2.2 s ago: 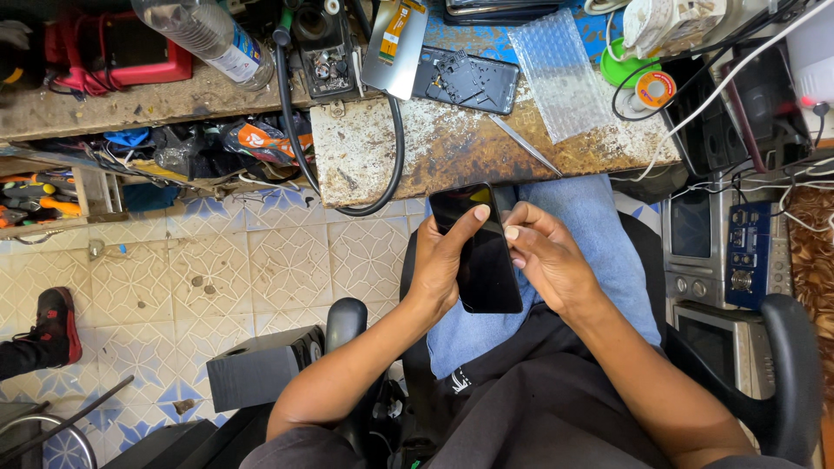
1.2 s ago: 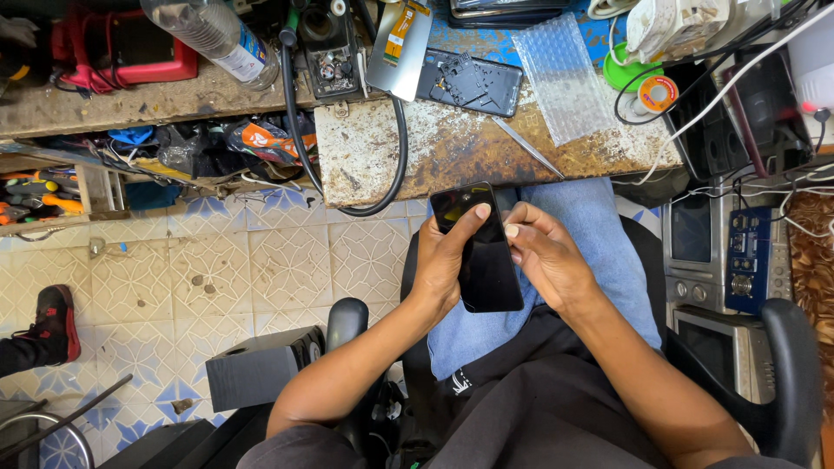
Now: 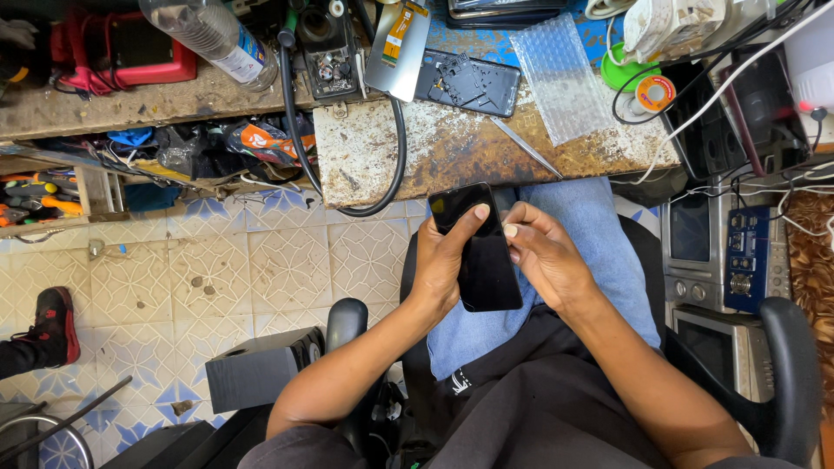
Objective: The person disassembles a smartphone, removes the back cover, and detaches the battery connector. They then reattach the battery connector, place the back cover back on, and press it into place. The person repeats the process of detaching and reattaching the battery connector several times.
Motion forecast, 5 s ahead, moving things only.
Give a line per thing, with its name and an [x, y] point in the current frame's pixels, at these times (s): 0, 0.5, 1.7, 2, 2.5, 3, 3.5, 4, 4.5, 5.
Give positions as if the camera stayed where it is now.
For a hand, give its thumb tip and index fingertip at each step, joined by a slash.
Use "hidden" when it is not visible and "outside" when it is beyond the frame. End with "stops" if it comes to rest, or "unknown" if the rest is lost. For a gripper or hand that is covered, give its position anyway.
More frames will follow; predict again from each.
black smartphone with exposed internals: [478, 248] [477, 247] [477, 247] [477, 246] [467, 233] [474, 273] [494, 271] [501, 243] [458, 261] [474, 273]
left hand: [486, 217]/[478, 221] [487, 215]/[478, 222] [487, 216]/[480, 219] [487, 218]/[481, 223] [468, 209]/[469, 214] [460, 298]/[477, 280] [456, 296]/[477, 251] [501, 292]/[492, 178] [456, 257]/[478, 209] [488, 271]/[505, 234]
right hand: [506, 239]/[507, 237] [505, 239]/[506, 237] [507, 238]/[506, 234] [507, 237]/[505, 234] [480, 277]/[499, 223] [510, 289]/[509, 294] [529, 289]/[519, 303] [515, 274]/[510, 284] [497, 298]/[499, 289] [507, 258]/[501, 249]

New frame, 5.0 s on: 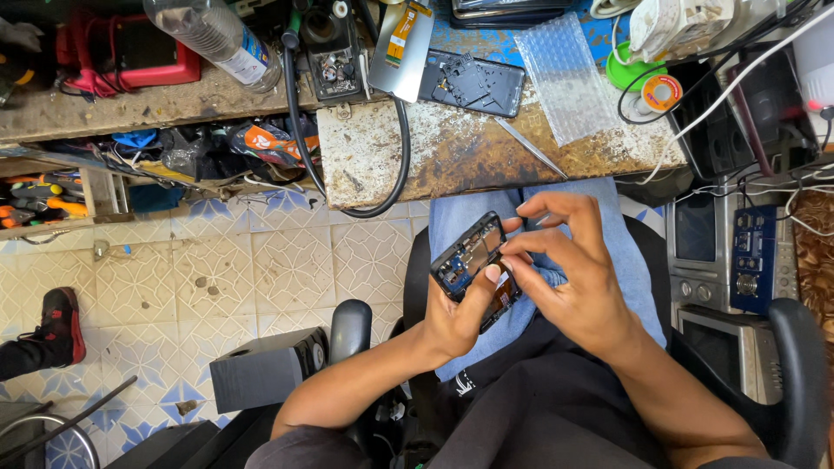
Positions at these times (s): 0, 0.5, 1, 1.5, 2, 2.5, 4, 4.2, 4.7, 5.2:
black smartphone with exposed internals: [478, 275] [486, 275] [489, 273] [490, 272] [491, 273] [492, 277] stops
left hand: [493, 273]/[510, 235] [509, 277]/[528, 278] [513, 281]/[533, 255] [509, 275]/[525, 242] [509, 277]/[528, 251] [507, 291]/[524, 256] [511, 291]/[521, 251] [511, 292]/[519, 245] [478, 273]/[520, 239] [478, 280]/[523, 244]
right hand: [511, 259]/[506, 251] [515, 268]/[518, 264] [516, 269]/[512, 264] [517, 269]/[512, 267] [520, 272]/[522, 268] [518, 273]/[501, 224] [522, 279]/[501, 222] [520, 282]/[501, 222] [511, 276]/[515, 275] [515, 275]/[513, 276]

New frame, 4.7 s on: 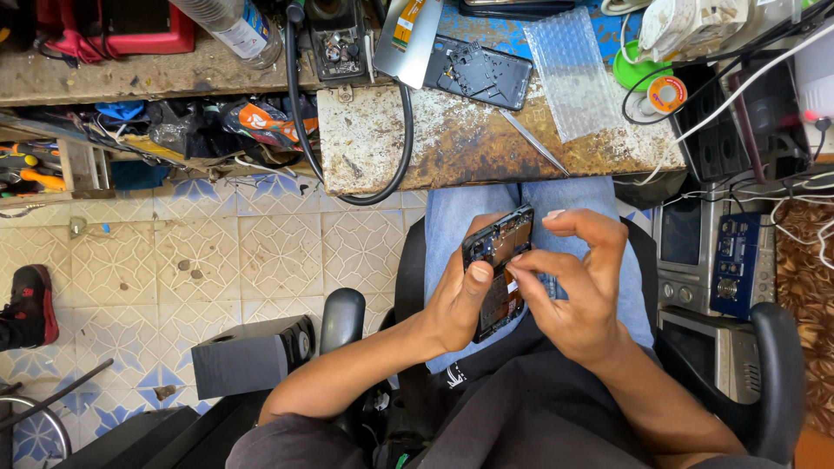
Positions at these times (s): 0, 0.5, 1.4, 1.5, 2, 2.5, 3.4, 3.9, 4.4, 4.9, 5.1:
left hand: [486, 265]/[527, 232] [486, 272]/[530, 237] [486, 258]/[525, 234] [486, 257]/[525, 229] [484, 259]/[522, 229] [483, 248]/[534, 224] [475, 243]/[534, 249] [483, 262]/[531, 232] [484, 265]/[531, 242] [496, 279]/[526, 261] [489, 256]/[540, 258]
right hand: [517, 270]/[522, 268] [520, 268]/[519, 269] [520, 264]/[518, 267] [518, 265]/[517, 268] [517, 265]/[518, 267] [515, 266]/[531, 200] [504, 274]/[508, 209] [515, 270]/[511, 212] [513, 273]/[512, 218] stops

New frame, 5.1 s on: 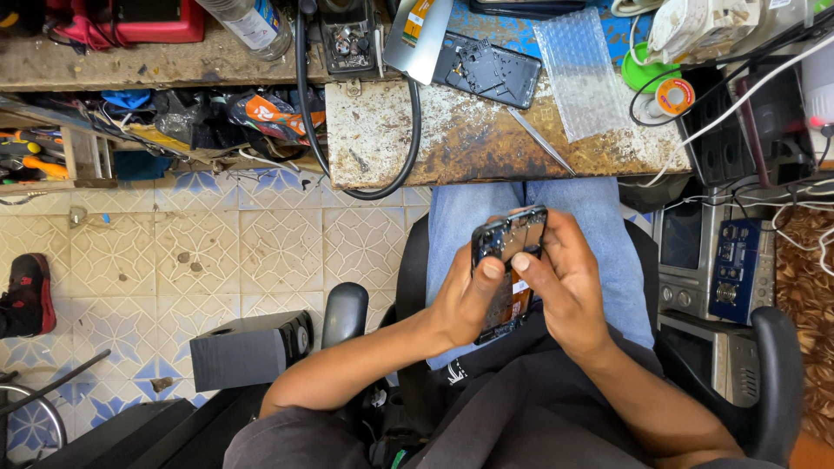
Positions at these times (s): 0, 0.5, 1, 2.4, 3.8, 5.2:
left hand: [500, 250]/[550, 254] [502, 246]/[546, 266] [511, 265]/[547, 288] [510, 236]/[546, 245] [486, 250]/[533, 232] [507, 255]/[543, 249]
right hand: [520, 260]/[523, 215] [513, 269]/[503, 214] [515, 270]/[507, 219] [532, 270]/[509, 201] [543, 253]/[529, 207] [544, 255]/[529, 219]

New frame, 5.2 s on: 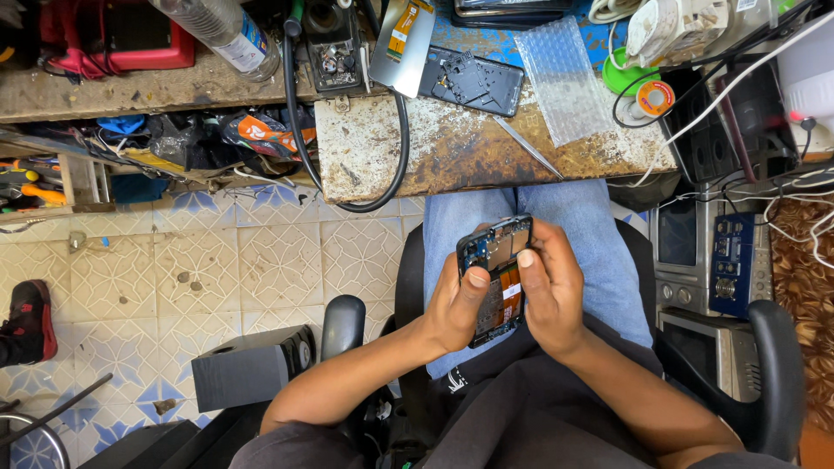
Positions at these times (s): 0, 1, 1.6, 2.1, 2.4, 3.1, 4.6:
left hand: [493, 263]/[530, 255] [477, 257]/[522, 234] [475, 277]/[522, 243] [480, 282]/[524, 252] [479, 277]/[524, 264] [463, 258]/[510, 226] [515, 264]/[531, 249]
right hand: [534, 260]/[517, 226] [520, 252]/[525, 250] [525, 260]/[521, 221] [524, 260]/[519, 222] [527, 260]/[521, 226] [515, 255]/[512, 245] [523, 259]/[533, 245]

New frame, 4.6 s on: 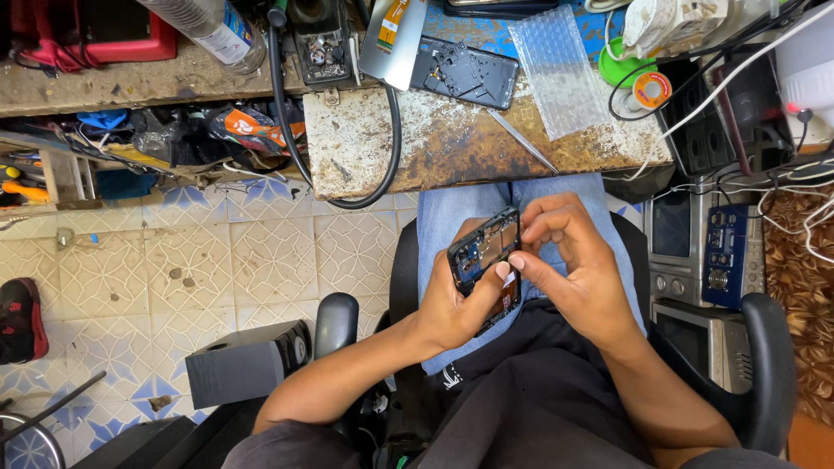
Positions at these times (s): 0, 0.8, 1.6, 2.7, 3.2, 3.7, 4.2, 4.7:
black smartphone with exposed internals: [487, 271] [490, 274] [488, 275] [485, 272] [488, 274] [500, 287] [475, 246] [472, 237]
left hand: [507, 264]/[524, 249] [504, 273]/[515, 253] [503, 274]/[515, 256] [501, 266]/[528, 237] [495, 267]/[528, 239] [495, 260]/[538, 273] [470, 226]/[506, 196] [467, 220]/[478, 180]
right hand: [516, 258]/[527, 243] [517, 261]/[497, 220] [533, 264]/[509, 222] [524, 259]/[522, 238] [521, 260]/[518, 257] [536, 243]/[521, 224] [485, 271]/[491, 227] [480, 278]/[469, 213]

